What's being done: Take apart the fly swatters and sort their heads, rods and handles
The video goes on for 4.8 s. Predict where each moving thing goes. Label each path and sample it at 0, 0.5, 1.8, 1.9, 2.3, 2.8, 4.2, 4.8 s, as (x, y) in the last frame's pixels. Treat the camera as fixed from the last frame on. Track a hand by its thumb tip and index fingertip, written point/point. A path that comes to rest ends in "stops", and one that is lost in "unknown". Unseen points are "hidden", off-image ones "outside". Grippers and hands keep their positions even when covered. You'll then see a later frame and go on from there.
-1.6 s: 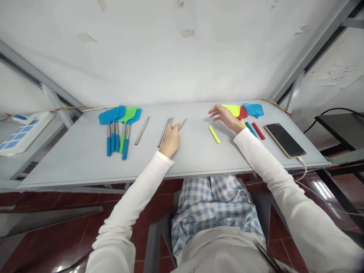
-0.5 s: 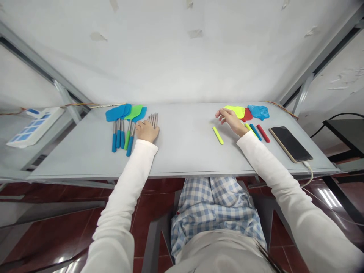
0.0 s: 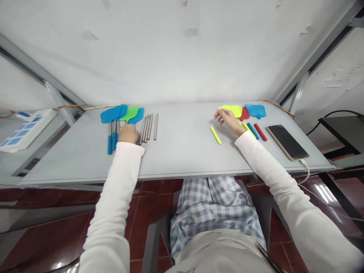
blue swatter head: (138, 115) (132, 57) (197, 88) (210, 89) (225, 93) (289, 64) (256, 110) (256, 110)
blue handle grip: (140, 144) (159, 138) (251, 129) (252, 129) (254, 130) (260, 131) stops
metal rod: (138, 120) (149, 105) (186, 130) (187, 124) (202, 126) (188, 144) (179, 125) (166, 120)
metal rod: (156, 127) (156, 127) (156, 127) (156, 127) (156, 127) (156, 127) (156, 127) (163, 120)
bunch of metal rods: (147, 128) (147, 128) (147, 128) (147, 128) (147, 128) (147, 128) (147, 128) (159, 120)
left hand: (138, 132)/(134, 129) (149, 105)/(152, 103) (194, 108)/(196, 113) (198, 111)/(200, 116) (211, 117)/(209, 123) (196, 124)/(194, 133) (184, 116)/(181, 107) (165, 128)/(161, 122)
right hand: (217, 110)/(216, 116) (208, 114)/(205, 123) (253, 123)/(255, 122) (244, 119)/(244, 118) (226, 98)/(223, 105) (281, 75)/(281, 74) (248, 125)/(246, 123) (236, 122)/(235, 124)

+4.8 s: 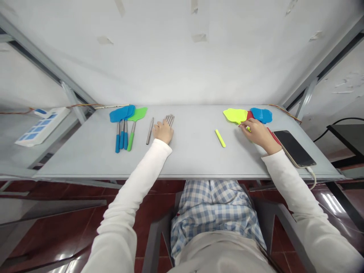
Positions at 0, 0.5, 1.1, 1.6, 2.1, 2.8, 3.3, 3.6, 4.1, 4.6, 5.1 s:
metal rod: (171, 121) (159, 130) hidden hidden hidden hidden hidden hidden hidden hidden hidden
green swatter head: (139, 113) (139, 113) (167, 41) (175, 97) (146, 83) (164, 96) (202, 95) (228, 103) (302, 74) (224, 114) (220, 118)
green handle grip: (130, 142) (146, 136) (167, 128) (205, 132) (233, 134) (240, 126) (243, 128) (244, 129) (246, 132) stops
metal rod: (134, 127) (146, 116) (166, 96) (197, 119) (175, 120) (181, 135) (190, 135) (204, 140) (202, 158) (188, 137) (178, 122)
metal rod: (169, 121) (156, 129) hidden hidden hidden hidden hidden hidden hidden hidden hidden
bunch of metal rods: (166, 122) (169, 129) (169, 129) (169, 129) (169, 129) (169, 129) (169, 129) (169, 129) (169, 129) (169, 129) (170, 123)
left hand: (171, 129)/(167, 123) (141, 125)/(137, 123) (167, 99)/(163, 94) (196, 97)/(190, 113) (170, 89)/(162, 103) (183, 111)/(172, 119) (203, 115)/(198, 118) (219, 122)/(215, 128) (218, 130)/(212, 140) unknown
right hand: (241, 126)/(239, 127) (243, 131)/(241, 132) (221, 131)/(217, 127) (206, 132)/(210, 143) (230, 138)/(232, 147) (240, 129)/(242, 129) (242, 129)/(241, 126) (230, 107)/(224, 107) (290, 81)/(279, 77) (226, 112)/(234, 101) (223, 120)/(227, 119)

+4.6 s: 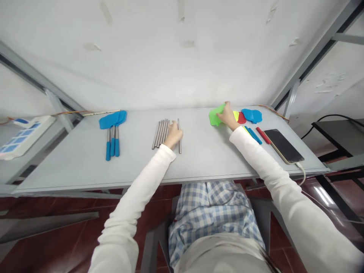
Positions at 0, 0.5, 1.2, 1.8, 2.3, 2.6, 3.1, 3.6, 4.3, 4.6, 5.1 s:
green swatter head: (217, 116) (212, 120) (208, 118) (208, 118) (206, 114) (207, 118) stops
metal rod: (180, 142) (170, 126) (151, 129) (170, 134) (170, 134) (170, 134) (170, 134) (170, 134) (170, 134) (170, 134) hidden
blue swatter head: (121, 117) (121, 117) (121, 117) (121, 117) (121, 119) (124, 113) (131, 103) (222, 99) (249, 90) (254, 104) (250, 113)
blue handle grip: (117, 148) (117, 148) (117, 148) hidden hidden hidden hidden (197, 149) (210, 172) (204, 169) (206, 142)
metal rod: (117, 133) (117, 133) (117, 133) hidden hidden hidden (125, 126) (209, 125) (215, 140) (200, 139) (182, 125)
bunch of metal rods: (161, 133) (162, 128) (144, 130) (140, 136) stops
yellow swatter heads: (235, 115) (235, 115) (235, 115) (226, 115) (222, 116) (223, 116) (228, 116) stops
right hand: (218, 114)/(225, 103) (216, 122)/(220, 121) (218, 120)/(218, 114) (221, 121)/(225, 120) (221, 115)/(223, 116) (221, 114)/(223, 117) (211, 123)/(211, 124) (217, 104)/(204, 112) (246, 87)/(232, 95) (255, 102)/(248, 111) (211, 127)/(213, 133)

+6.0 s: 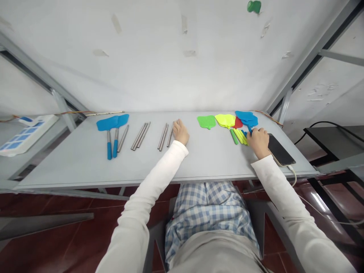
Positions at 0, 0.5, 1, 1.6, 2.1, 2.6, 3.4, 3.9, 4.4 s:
metal rod: (178, 128) (166, 133) (151, 135) (172, 127) stops
blue swatter head: (123, 120) (123, 120) (123, 120) (121, 119) (128, 105) (191, 99) (231, 107) (221, 99) (267, 88)
blue handle grip: (115, 149) (115, 149) (115, 149) hidden hidden (136, 143) hidden hidden (166, 187)
metal rod: (117, 134) (117, 134) (117, 134) (117, 131) (118, 124) (161, 123) (204, 129) (196, 123) (184, 144)
bunch of metal rods: (141, 136) (141, 136) (142, 131) (122, 137) stops
left hand: (184, 135)/(180, 121) (167, 133)/(159, 129) (155, 133)/(146, 126) (122, 136)/(119, 134) (118, 130)/(119, 126) (164, 129)/(167, 124) (206, 134)/(204, 141) (206, 123)/(203, 129) (199, 133)/(193, 144)
right hand: (249, 133)/(253, 133) (247, 134)/(249, 132) (234, 135)/(233, 134) (230, 139)/(228, 140) unknown

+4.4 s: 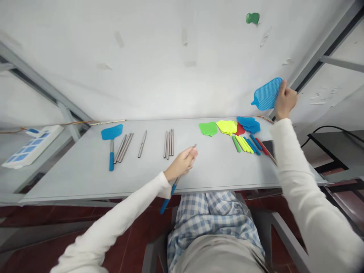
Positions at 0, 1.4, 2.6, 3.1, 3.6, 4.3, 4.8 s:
blue swatter head: (268, 94) (249, 119) (243, 119) (243, 124) (247, 125) (253, 126) (253, 126)
blue handle grip: (168, 199) (202, 151) (253, 142) (253, 142) (253, 142) hidden hidden
metal rod: (185, 163) (194, 130) (182, 133) (179, 134) (177, 135) (158, 139) (147, 136)
left hand: (200, 142)/(195, 153) (181, 111)/(189, 115) (184, 144)/(179, 129) (176, 144)/(173, 135) (172, 144)/(169, 136) (155, 147)/(153, 139) (146, 144)/(141, 139)
right hand: (275, 80)/(273, 97) (194, 152)/(196, 157) (236, 116)/(242, 114) (238, 126)/(242, 124) unknown

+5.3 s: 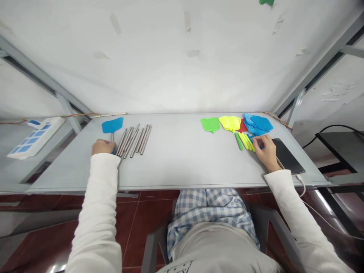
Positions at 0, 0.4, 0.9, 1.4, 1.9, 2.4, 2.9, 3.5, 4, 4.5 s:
green handle grip: (239, 142) (239, 142) (239, 142) (239, 142) (239, 142) (237, 141) (227, 142) (211, 148) stops
blue swatter head: (113, 125) (107, 98) (156, 105) (139, 79) (185, 105) (186, 110) (187, 110) (222, 114) (222, 105) (219, 96)
blue handle grip: (116, 151) (119, 147) (211, 131) (233, 136) (256, 140) (255, 143) (255, 143) (260, 146) stops
metal rod: (113, 137) (113, 123) (187, 119) (166, 122) (185, 144) (187, 148) (187, 148) (201, 152) (211, 132) (208, 135)
right hand: (254, 140)/(252, 141) (250, 140)/(248, 141) (211, 133)/(214, 137) (238, 142)/(238, 153) (256, 142)/(258, 137) (251, 143)/(250, 139) (253, 140)/(253, 141) (222, 117)/(221, 119) (234, 98)/(225, 108) (229, 85)/(220, 99)

